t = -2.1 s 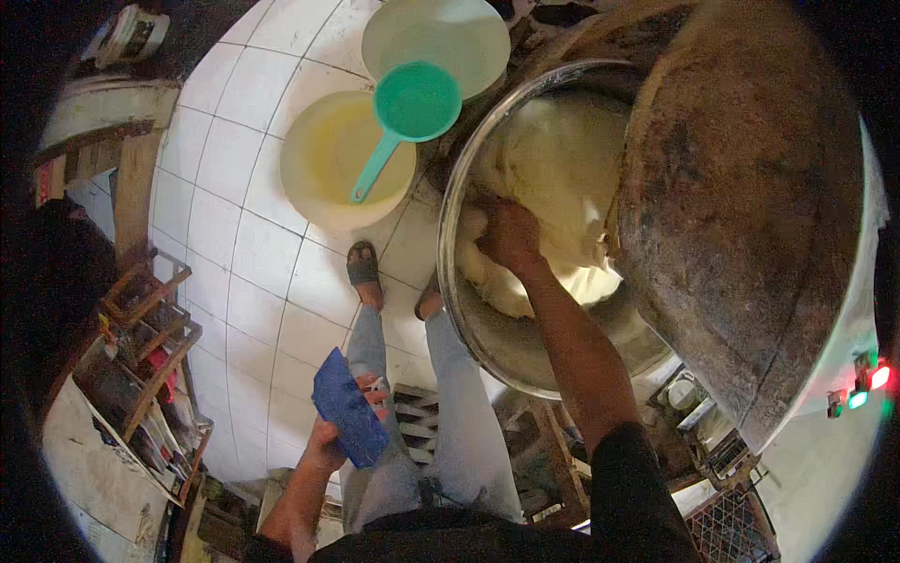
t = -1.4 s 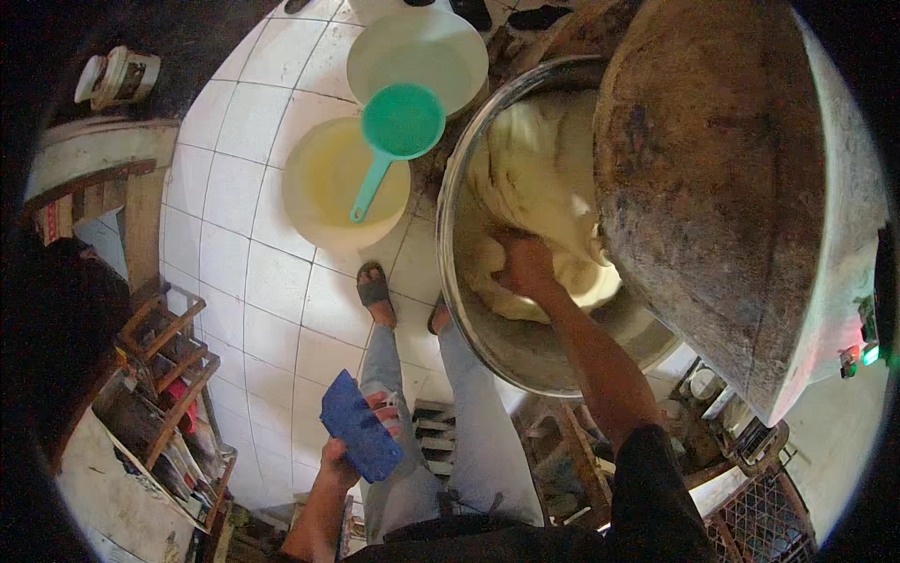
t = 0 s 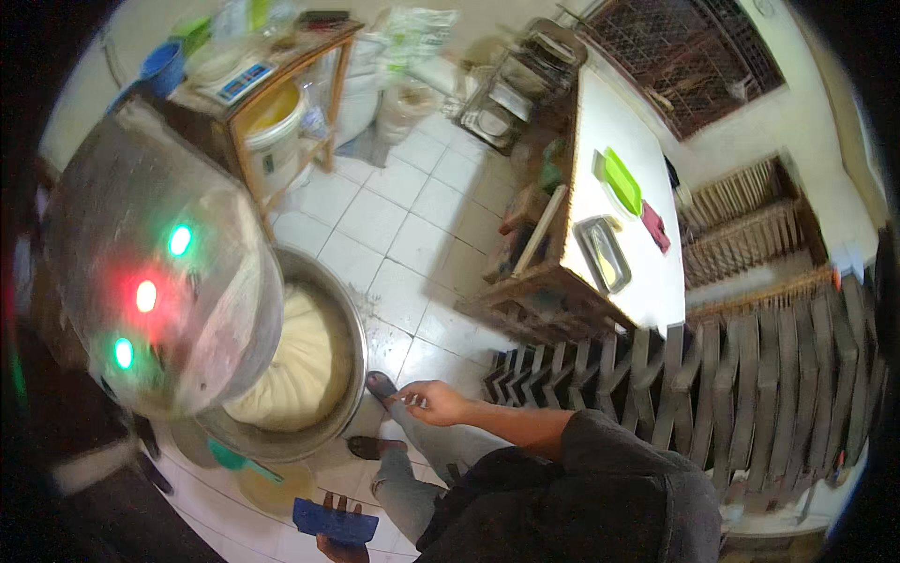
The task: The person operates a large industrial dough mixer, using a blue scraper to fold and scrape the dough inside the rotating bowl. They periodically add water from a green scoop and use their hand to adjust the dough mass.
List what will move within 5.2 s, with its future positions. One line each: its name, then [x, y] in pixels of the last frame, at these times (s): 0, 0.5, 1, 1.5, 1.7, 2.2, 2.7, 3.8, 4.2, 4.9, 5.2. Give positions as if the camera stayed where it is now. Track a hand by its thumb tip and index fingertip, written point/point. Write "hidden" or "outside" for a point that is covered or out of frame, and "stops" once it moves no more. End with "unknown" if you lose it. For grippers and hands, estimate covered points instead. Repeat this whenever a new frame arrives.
blue plastic scraper: [335, 522] [359, 437] [456, 372] [453, 374] [409, 463] outside outside [372, 562] [398, 562] outside outside
small lump of dough: [615, 222] [615, 222] [604, 228] [574, 215] [486, 298] [281, 385] hidden hidden hidden hidden hidden
left hand: [317, 533]/[312, 499] [339, 436]/[335, 402] [448, 362]/[420, 350] [456, 378]/[425, 359] [416, 478]/[385, 432] outside/[333, 557] outside/[325, 539] outside/[328, 539] outside/[352, 536] outside outside
right hand: [411, 406]/[400, 395] [568, 250]/[574, 239] [604, 223]/[613, 225] [570, 210]/[567, 206] [481, 283]/[474, 282] [347, 387]/[311, 395] [435, 356]/[422, 340] [451, 346]/[441, 326] [473, 341]/[465, 326] [460, 389]/[452, 369] [457, 401]/[450, 382]

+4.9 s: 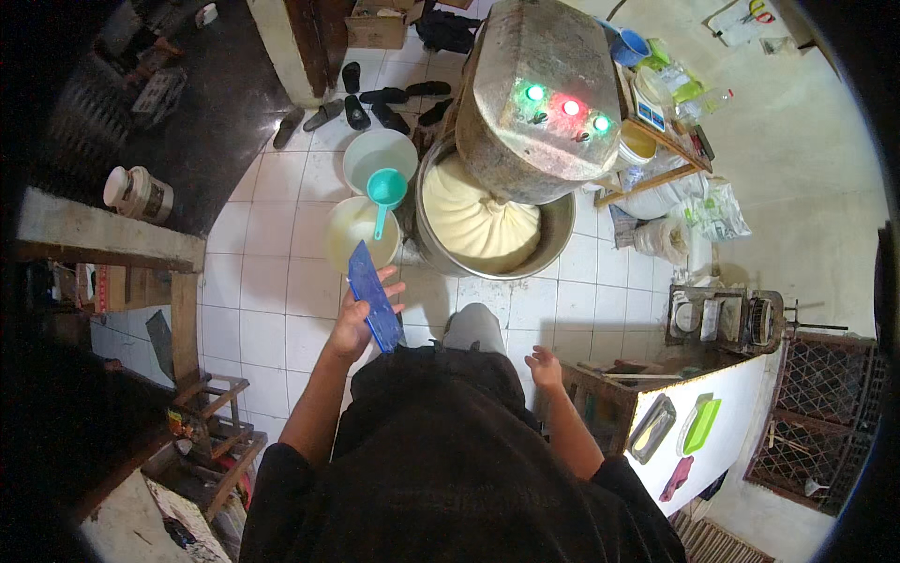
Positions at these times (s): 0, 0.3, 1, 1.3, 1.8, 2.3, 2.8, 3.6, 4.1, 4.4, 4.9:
blue plastic scraper: [374, 297] [357, 295] [389, 302] [393, 316] [370, 322] [387, 325] [412, 318] [401, 320] [396, 325] [396, 322] [388, 328]
large mass of pale dough: [478, 214] [478, 214] [478, 214] [478, 214] [478, 214] [478, 214] [473, 209] [471, 203] [464, 196] [479, 201] [470, 204]
left hand: [370, 301]/[385, 258] [341, 301]/[362, 256] [381, 299]/[383, 286] [381, 313]/[388, 307] [360, 318]/[368, 311] [377, 321]/[383, 316] [403, 313]/[405, 310] [391, 315]/[397, 314] [386, 320]/[393, 318] [386, 317]/[393, 314] [376, 323]/[384, 322]
right hand: [533, 359]/[543, 348] [524, 360]/[534, 349] [488, 328]/[488, 319] [464, 339]/[460, 329] [450, 315]/[447, 305] [478, 255]/[469, 244] [458, 253]/[454, 242] [490, 227]/[484, 217] [468, 241]/[461, 234] [470, 241]/[463, 234] [466, 249]/[456, 245]

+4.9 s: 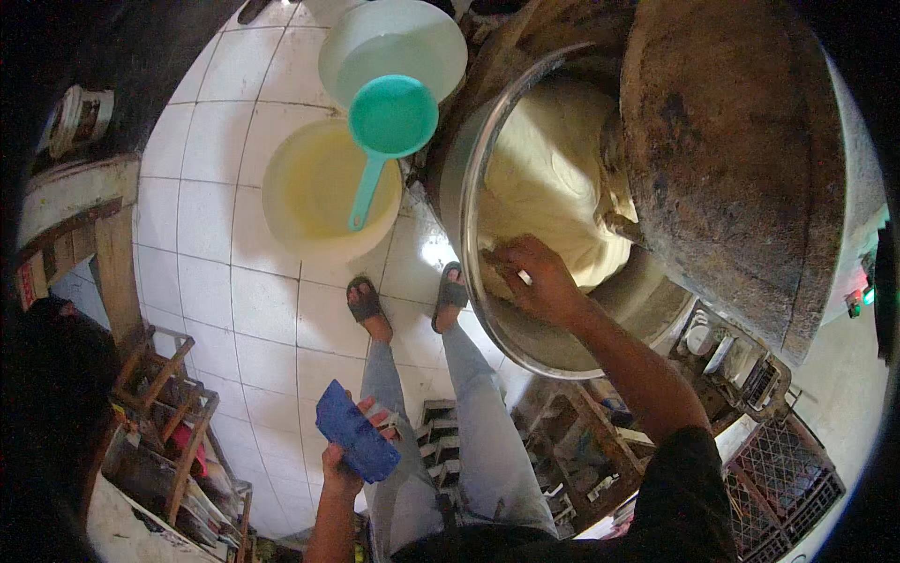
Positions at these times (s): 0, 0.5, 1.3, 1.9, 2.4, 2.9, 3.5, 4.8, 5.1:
blue plastic scraper: [356, 432] [372, 432] [380, 432] [385, 438] [405, 437] [386, 431] [372, 431] [390, 438] [401, 436]
left hand: [336, 450]/[350, 393] [354, 450]/[367, 390] [358, 449]/[377, 392] [367, 457]/[383, 397] [385, 458]/[400, 399] [369, 447]/[383, 388] [351, 449]/[372, 391] [370, 455]/[388, 398] [381, 455]/[397, 395]
right hand: [517, 273]/[501, 262] [537, 306]/[523, 283] [507, 267]/[490, 253] [554, 335]/[549, 293] [527, 285]/[525, 255] [490, 240]/[475, 214] [542, 308]/[526, 278] [546, 329]/[533, 296] [501, 249]/[498, 216]

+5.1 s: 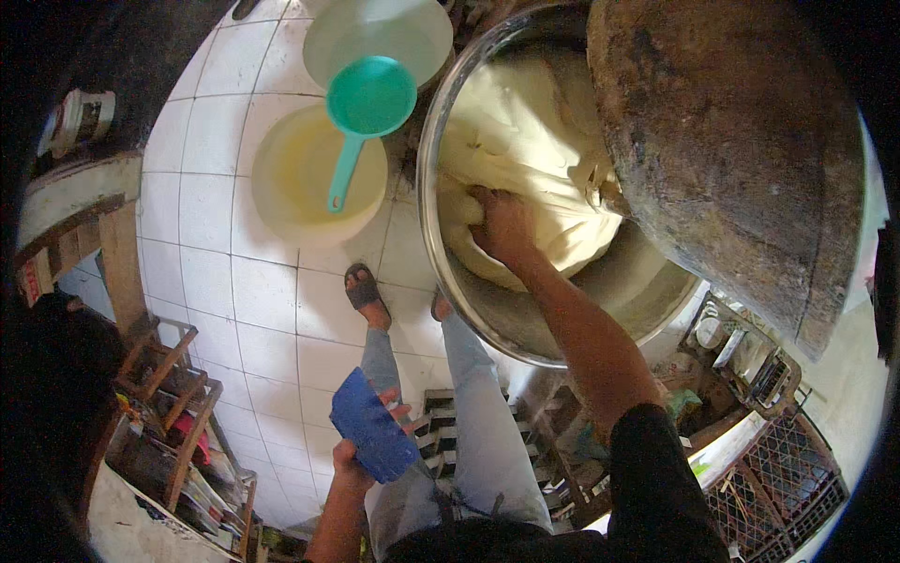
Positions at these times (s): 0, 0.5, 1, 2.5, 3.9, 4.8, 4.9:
blue plastic scraper: [373, 425] [356, 421] [352, 426] [371, 429] [368, 435] [369, 426] [364, 425]
left hand: [349, 444]/[373, 384] [329, 438]/[355, 379] [324, 441]/[351, 384] [351, 449]/[371, 389] [346, 450]/[369, 395] [343, 444]/[368, 386] [338, 442]/[364, 383]
right hand: [480, 232]/[476, 198] [496, 247]/[474, 217] [518, 305]/[513, 272] [525, 282]/[505, 251] [543, 309]/[519, 271] [491, 253]/[470, 212] [473, 222]/[463, 188]

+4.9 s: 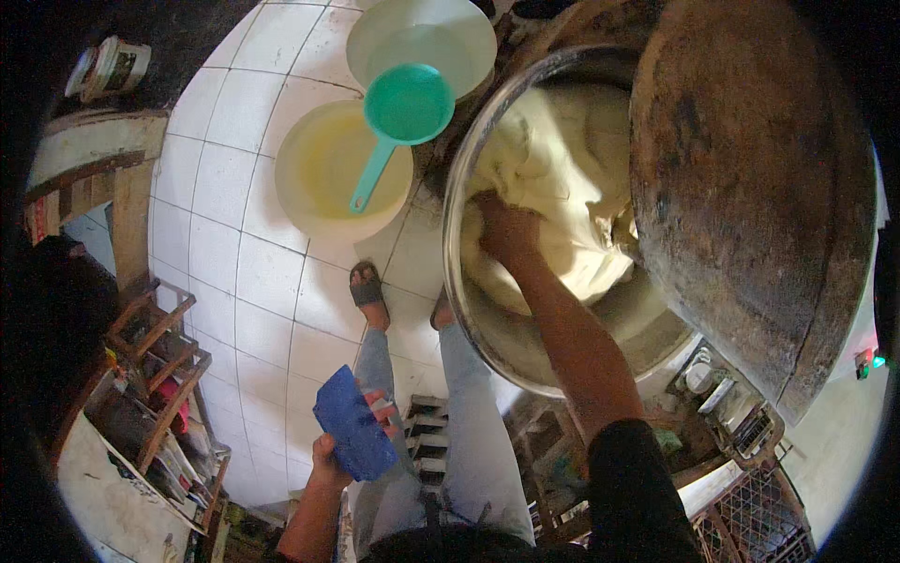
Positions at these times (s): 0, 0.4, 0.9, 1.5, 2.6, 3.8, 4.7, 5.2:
blue plastic scraper: [354, 424] [353, 431] [357, 427] [368, 421] [347, 429] [368, 414] [336, 418] [360, 416]
left hand: [327, 436]/[359, 383] [324, 443]/[356, 392] [329, 439]/[366, 387] [343, 438]/[372, 385] [319, 443]/[353, 392] [339, 429]/[370, 373] [302, 429]/[343, 371] [325, 431]/[365, 373]
right hand: [488, 242]/[483, 206] [532, 340]/[535, 296] [494, 245]/[490, 208] [499, 245]/[492, 214] [530, 321]/[526, 289] [497, 243]/[499, 210] [507, 258]/[502, 221] [512, 280]/[505, 247]

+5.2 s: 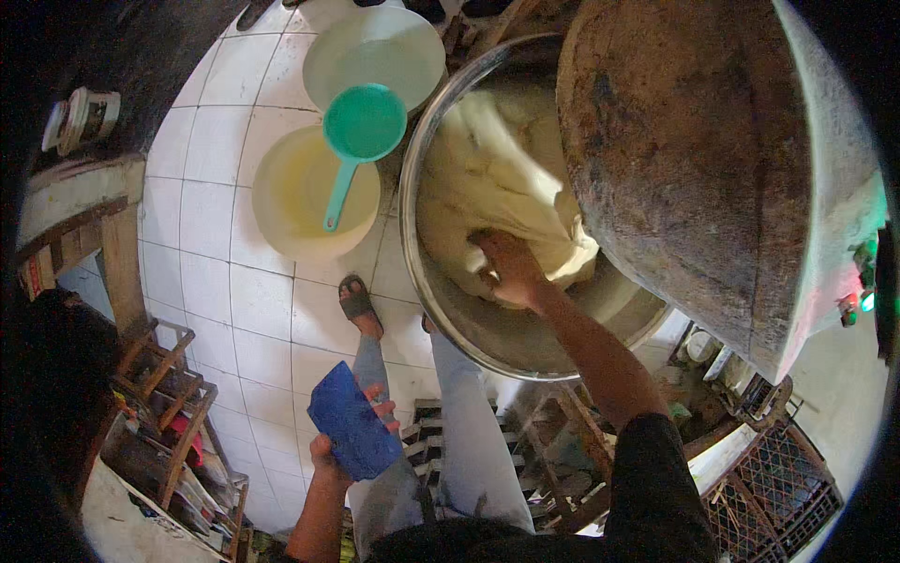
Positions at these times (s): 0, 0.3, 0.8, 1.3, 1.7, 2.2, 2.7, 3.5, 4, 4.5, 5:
blue plastic scraper: [353, 421] [369, 412] [600, 270] [576, 238] [585, 259] [438, 388] [353, 436] [362, 433] [348, 444] [348, 448] [339, 440]
large mass of pale dough: [503, 194] [501, 198] [501, 198] [501, 198] [501, 198] [501, 198] [507, 195] [520, 187] [504, 204] [494, 199] [513, 191]
left hand: [321, 438]/[355, 381] [399, 447]/[349, 369] [430, 426]/[402, 369] [328, 422]/[325, 400] [337, 419]/[338, 399] [475, 460]/[385, 330] [349, 452]/[348, 397] [347, 448]/[363, 399] [333, 457]/[354, 411] [332, 463]/[354, 413] [319, 452]/[347, 399]
right hand: [484, 275]/[473, 244] [461, 356]/[466, 296] [606, 298]/[609, 282] [584, 273]/[588, 250] [575, 285]/[581, 269] [466, 432]/[458, 394] [474, 279]/[457, 260] [465, 249]/[448, 222] [530, 334]/[527, 299] [495, 299]/[494, 265] [470, 257]/[457, 219]

